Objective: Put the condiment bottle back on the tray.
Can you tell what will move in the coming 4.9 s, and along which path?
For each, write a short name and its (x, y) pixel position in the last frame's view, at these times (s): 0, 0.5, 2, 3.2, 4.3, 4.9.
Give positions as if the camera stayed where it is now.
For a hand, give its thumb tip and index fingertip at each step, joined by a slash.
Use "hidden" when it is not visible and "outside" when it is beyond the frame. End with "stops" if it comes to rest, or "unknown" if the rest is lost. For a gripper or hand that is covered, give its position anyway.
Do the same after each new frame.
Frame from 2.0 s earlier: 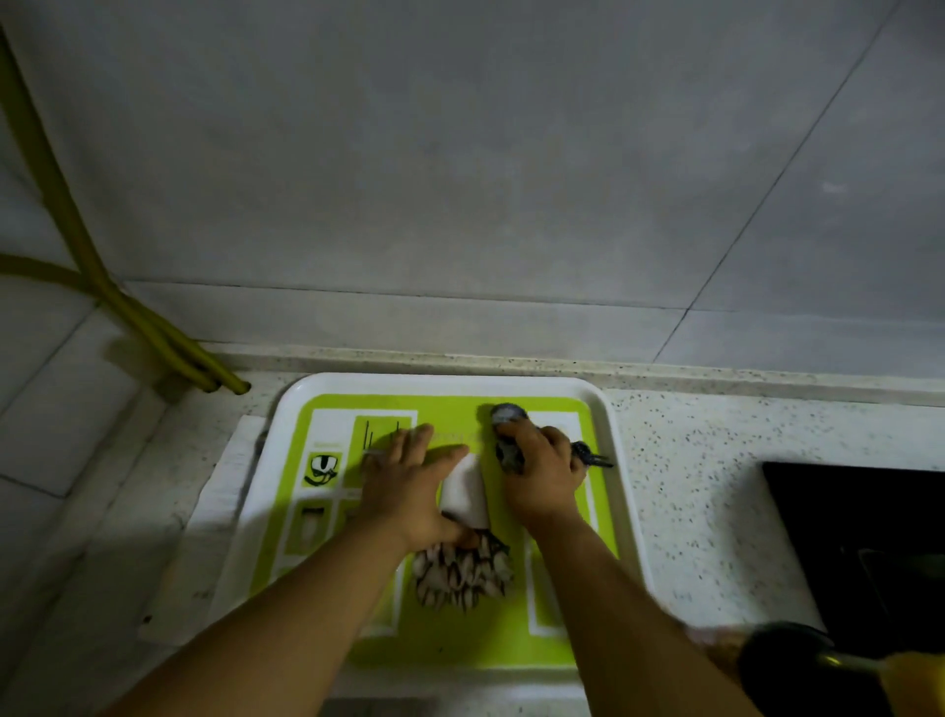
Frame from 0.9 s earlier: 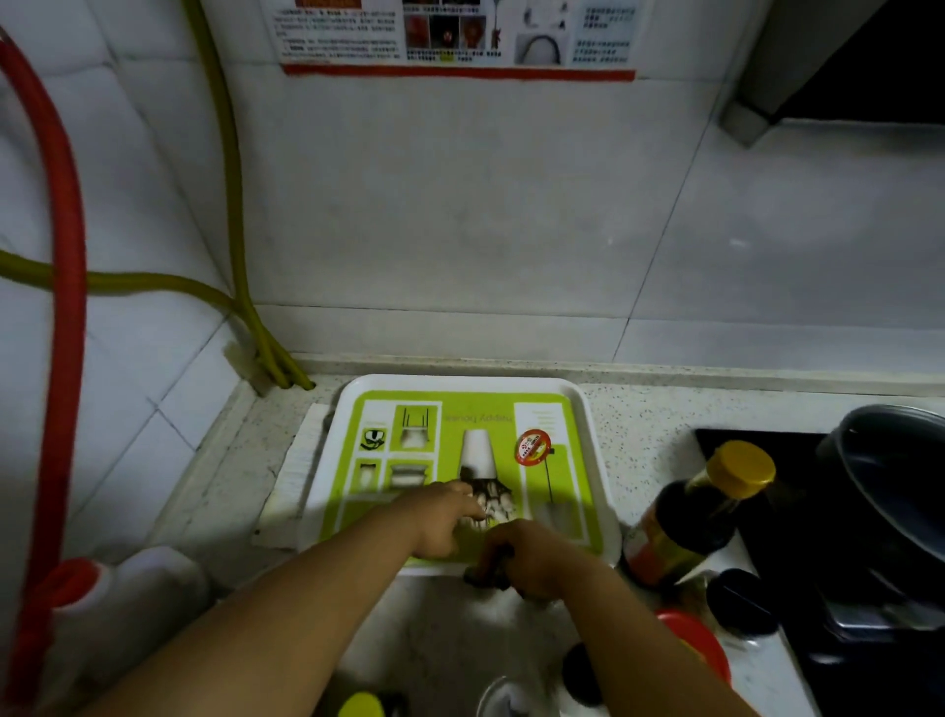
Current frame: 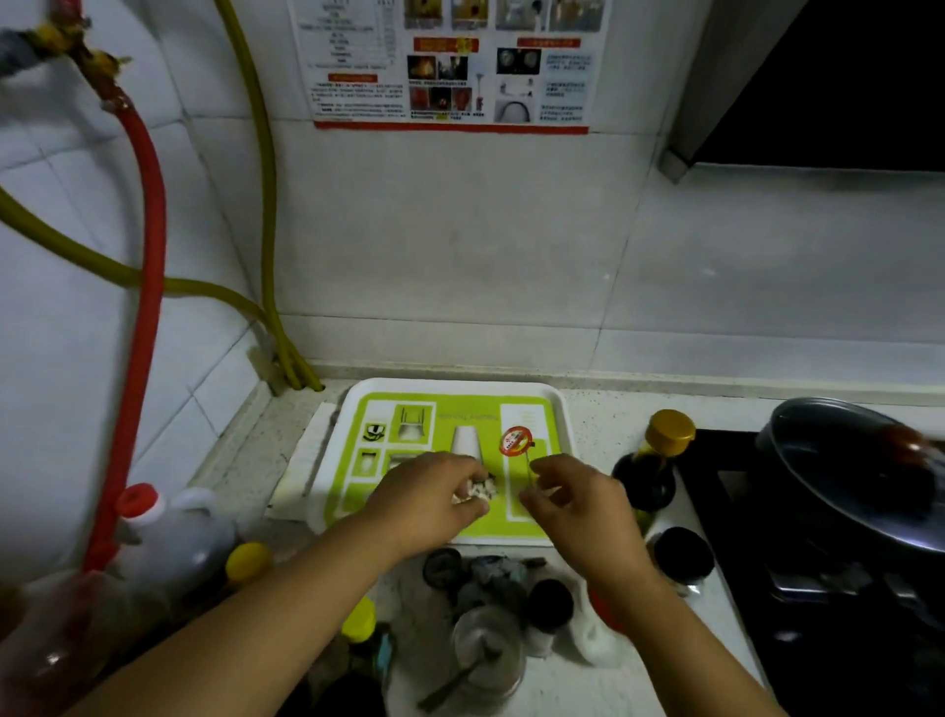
dark sauce bottle with gold cap: (647, 476) (642, 487) (519, 400) (365, 357) stops
black-lidded spice jar with white label: (679, 563) (679, 563) (592, 443) (439, 390) (446, 383) (446, 383)
left hand: (492, 498)/(491, 468) (694, 486)/(643, 427) (540, 369)/(517, 358) (375, 332)/(354, 329) (381, 388)/(366, 388) (136, 531)/(108, 517)
right hand: (520, 489)/(527, 465) (709, 552)/(720, 536) (575, 431)/(610, 410) (420, 377)/(444, 364) (382, 410)/(395, 377) (241, 508)/(247, 464)

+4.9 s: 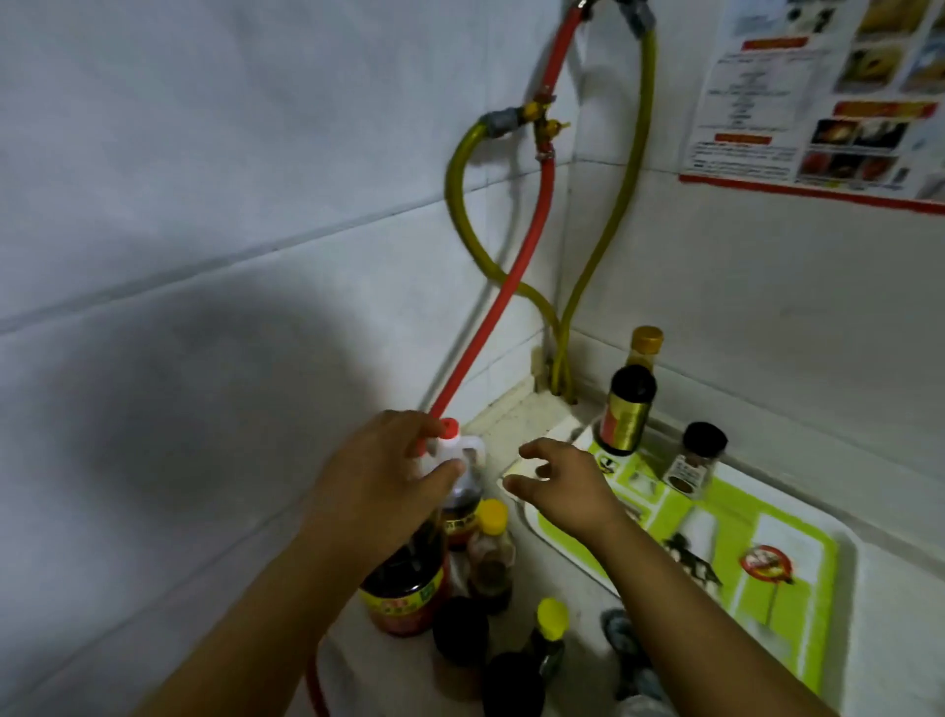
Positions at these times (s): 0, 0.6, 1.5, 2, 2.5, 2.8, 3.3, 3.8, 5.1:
large soy sauce bottle with red handle: (405, 569) (387, 545) (392, 541) (455, 438) (609, 410) (621, 411) stops
white vinegar jug with red cap: (458, 480) (452, 480) (462, 483) (538, 441) (684, 471) (684, 479) (683, 469) stops
small clear bottle with yellow cap: (490, 557) (490, 557) (490, 557) (490, 557) (490, 557) (490, 557) (490, 557) (490, 557) (500, 518)
small dark bottle with lime-yellow cap: (546, 639) (546, 639) (546, 639) (546, 639) (546, 639) (546, 639) (546, 639) (546, 639) (560, 612)
left hand: (464, 458)/(458, 441) (365, 524)/(337, 510) (406, 551)/(362, 505) (478, 453)/(433, 407) (636, 409)/(589, 373) (655, 402)/(601, 377) (659, 401)/(601, 381) (647, 415)/(591, 379) (516, 549)/(505, 518)
right hand: (504, 474)/(517, 443) (456, 464)/(468, 446) (460, 470)/(469, 470) (540, 420)/(547, 418) (692, 445)/(704, 456) (697, 448)/(705, 466) (695, 434)/(694, 450) (692, 453)/(737, 452) (556, 618)/(559, 596)

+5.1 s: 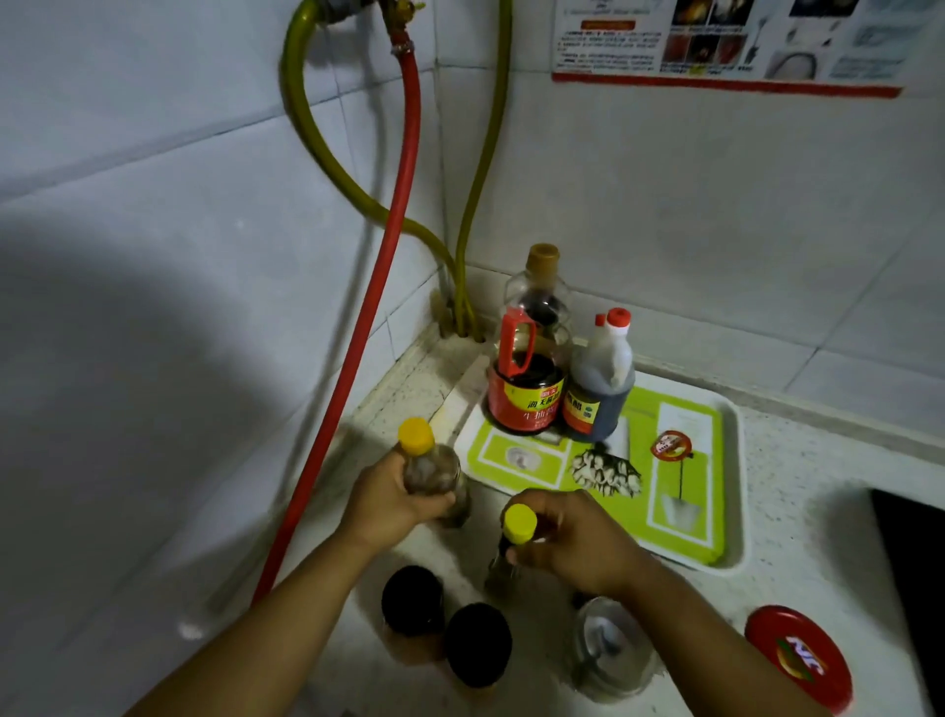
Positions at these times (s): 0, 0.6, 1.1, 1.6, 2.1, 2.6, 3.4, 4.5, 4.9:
small clear bottle with yellow cap: (433, 473) (491, 415) stops
small dark bottle with lime-yellow cap: (511, 547) (546, 425) (533, 421) stops
black-lidded jar of red spice: (413, 606) (413, 606) (413, 606) (413, 606) (413, 607) (416, 602) (530, 475) (567, 463) (564, 454)
black-lidded jar with yellow label: (478, 646) (478, 646) (478, 646) (478, 646) (478, 646) (478, 649) (612, 450) (614, 441) (614, 441)
left hand: (456, 501)/(438, 472) (510, 433)/(490, 393) (506, 430)/(490, 385) (476, 454)/(461, 414) (438, 647)/(429, 550) (441, 646)/(422, 547) (549, 494)/(536, 418) (577, 475)/(583, 422) (694, 539)/(696, 495)
right hand: (509, 555)/(508, 534) (545, 420)/(543, 401) (535, 418)/(534, 395) (549, 442)/(559, 407) (481, 619)/(458, 572) (507, 689)/(442, 617) (606, 479)/(607, 422) (635, 451)/(661, 403) (743, 488)/(750, 452)

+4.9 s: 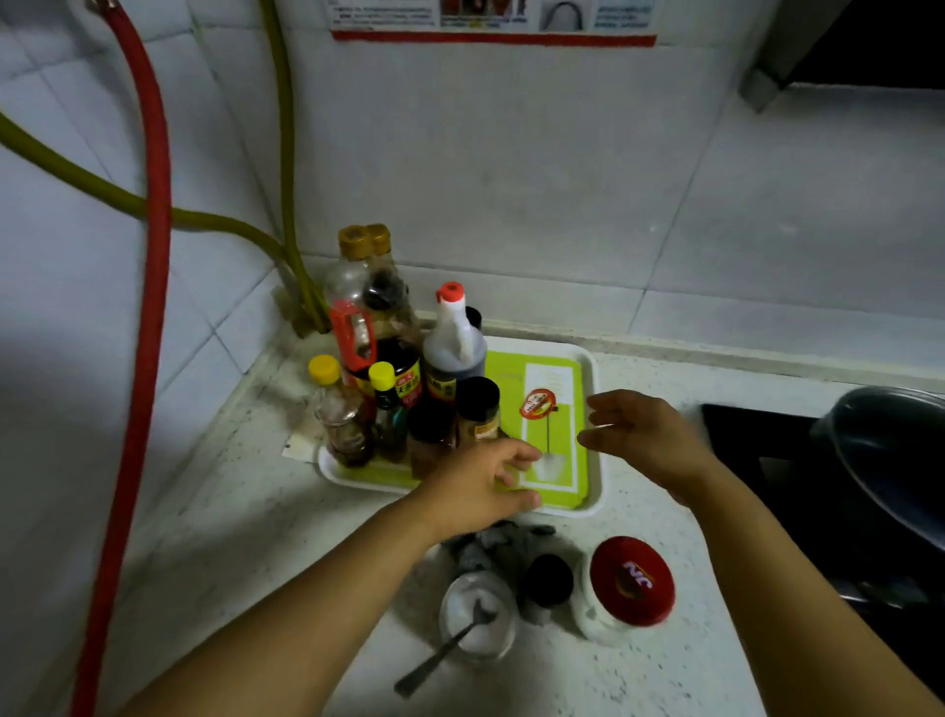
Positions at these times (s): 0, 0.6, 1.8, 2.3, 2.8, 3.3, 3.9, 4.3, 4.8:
open glass jar with spoon: (478, 616) (478, 616) (460, 608) (488, 505) (535, 447) (549, 406) (525, 387) (523, 382) (518, 373)
glass jar with red lid: (623, 588) (623, 588) (635, 589) (644, 575) (650, 442) (602, 349) (571, 342) (564, 344) (545, 337)
left hand: (540, 497)/(541, 454) (470, 535)/(490, 510) (497, 656)/(461, 570) (526, 552)/(501, 461) (569, 480)/(544, 419) (579, 428)/(548, 376) (562, 389)/(502, 374) (559, 381)/(503, 378) (555, 376)/(510, 383)
right hand: (577, 439)/(582, 403) (678, 639)/(651, 554) (582, 622)/(657, 550) (597, 609)/(658, 539) (606, 466)/(657, 419) (575, 370)/(612, 329) (555, 361)/(579, 323) (547, 370)/(574, 326) (558, 371)/(573, 336)

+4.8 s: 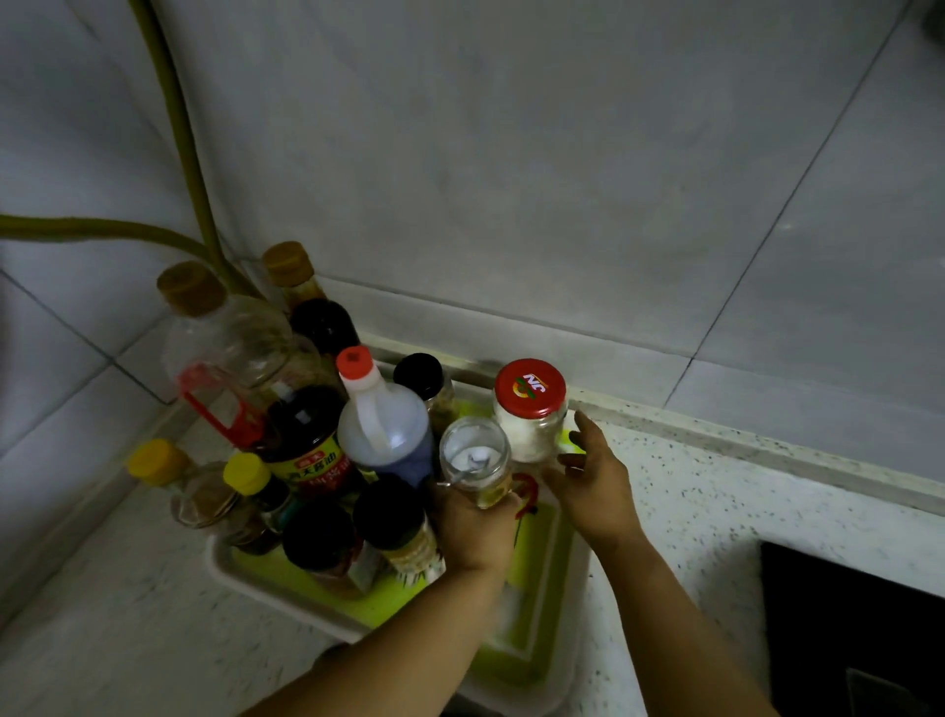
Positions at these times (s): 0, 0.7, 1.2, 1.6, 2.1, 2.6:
gray cleaning cloth: outside outside (398, 711) outside (442, 698) (470, 621)
small shaker with black cap: outside outside outside outside (528, 605) (543, 490)
left hand: (519, 484)/(471, 466) outside/(359, 677) outside outside outside (456, 657)/(471, 635)
right hand: (539, 462)/(573, 409) outside outside outside (491, 625)/(519, 580) (514, 501)/(540, 469)

